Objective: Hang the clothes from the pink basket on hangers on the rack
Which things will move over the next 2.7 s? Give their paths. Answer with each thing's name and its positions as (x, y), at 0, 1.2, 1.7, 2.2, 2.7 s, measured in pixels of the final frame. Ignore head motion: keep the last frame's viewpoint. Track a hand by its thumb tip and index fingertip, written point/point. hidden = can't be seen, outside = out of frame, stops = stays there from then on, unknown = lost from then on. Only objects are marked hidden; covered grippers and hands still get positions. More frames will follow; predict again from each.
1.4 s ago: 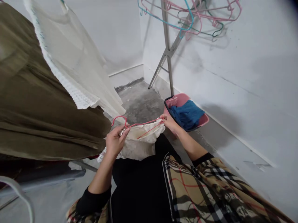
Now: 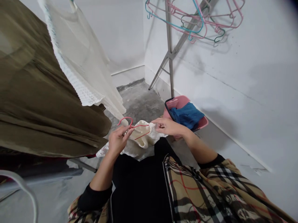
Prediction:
cream lace top: (141, 141) (149, 130) (153, 128) (146, 60) (130, 60)
red hanger: (134, 129) (147, 113) (159, 90) outside outside
left hand: (134, 129)/(134, 127) (118, 122)/(119, 120) (123, 124)/(118, 115) (126, 130)/(124, 123) (134, 129)/(135, 123)
right hand: (155, 130)/(151, 127) (171, 116)/(171, 114) (194, 99)/(190, 101) outside (127, 12)/outside

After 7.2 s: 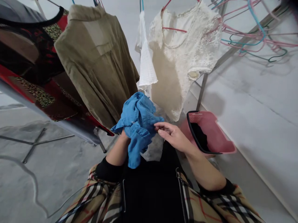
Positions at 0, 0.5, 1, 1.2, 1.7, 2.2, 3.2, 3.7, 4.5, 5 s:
blue blouse: hidden (154, 127) (170, 128) (177, 127) (174, 126) (161, 120) (157, 122) (162, 119) (159, 125) (170, 121)
turquoise hanger: (244, 28) (244, 28) (244, 28) (244, 28) (244, 28) (241, 1) outside (226, 125) (209, 130) (202, 128)
right hand: (158, 131)/(153, 127) (162, 116)/(160, 116) (185, 100)/(185, 100) (185, 99)/(185, 99) (194, 96)/(192, 95) (249, 42)/(252, 39) (252, 46)/(237, 53) (245, 132)/(230, 131) (209, 136)/(201, 140) (187, 125)/(190, 136)

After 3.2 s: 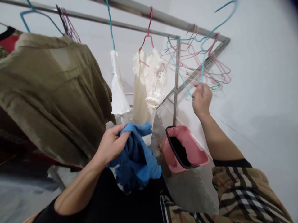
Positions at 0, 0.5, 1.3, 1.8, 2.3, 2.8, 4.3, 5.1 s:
blue blouse: (134, 156) (137, 147) (131, 154) (145, 147) (147, 148) (134, 149) (139, 153) (148, 155)
turquoise hanger: (193, 59) (195, 153) (183, 161) (177, 160) (185, 151) (179, 143) (156, 142) (166, 139)
left hand: (130, 127)/(129, 135) (139, 124)/(139, 130) (139, 131)/(138, 136) (160, 164)/(164, 151) (144, 142)/(148, 137) (136, 141)/(138, 133) (118, 145)/(120, 142) (122, 141)/(118, 130)
right hand: (200, 85)/(193, 88) (210, 154)/(200, 153) (186, 159)/(179, 164) (166, 150)/(170, 160) (178, 144)/(176, 141) (155, 158)/(157, 153) (174, 144)/(170, 140) (185, 141)/(177, 136)

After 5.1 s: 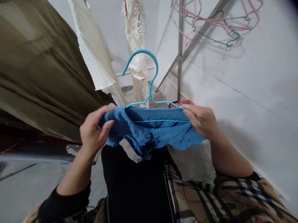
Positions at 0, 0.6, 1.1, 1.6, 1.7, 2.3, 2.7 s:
blue blouse: (149, 130) (154, 133) (190, 134) (181, 96) (168, 76) (159, 51) (154, 60)
turquoise hanger: (150, 107) (160, 116) (201, 101) (195, 2) outside (162, 1) hidden
left hand: (114, 118)/(109, 107) (124, 119)/(127, 115) (139, 115)/(137, 103) (134, 126)/(136, 116) (131, 126)/(133, 116) (138, 125)/(139, 120) (151, 122)/(151, 121)
right hand: (183, 111)/(174, 108) (179, 120)/(166, 114) (261, 123)/(259, 125) (246, 26)/(233, 43) outside/(214, 4) (174, 47)/(176, 42) unknown

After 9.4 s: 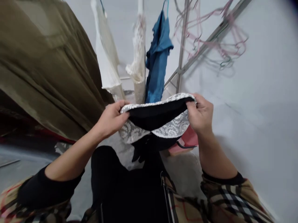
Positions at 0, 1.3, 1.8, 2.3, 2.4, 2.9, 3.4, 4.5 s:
black top with white lace collar: (157, 124) (116, 131) (118, 122) (129, 124) (130, 123) (139, 133) (138, 139) (142, 134)
pale pink hanger: (193, 28) outside (198, 66) (180, 137) (174, 134) (163, 134) (162, 123) (144, 113)
left hand: (132, 113)/(134, 108) (118, 115)/(125, 115) (116, 102)/(121, 98) (129, 106)/(132, 104) (129, 105)/(132, 104) (137, 122)/(144, 121) (135, 122)/(143, 117) (108, 120)/(112, 110)
right hand: (187, 98)/(182, 99) (201, 13)/(196, 19) (191, 106)/(191, 107) (191, 144)/(184, 147) (185, 142)/(178, 145) (166, 135)/(161, 142) (169, 122)/(168, 118) (177, 123)/(176, 120)

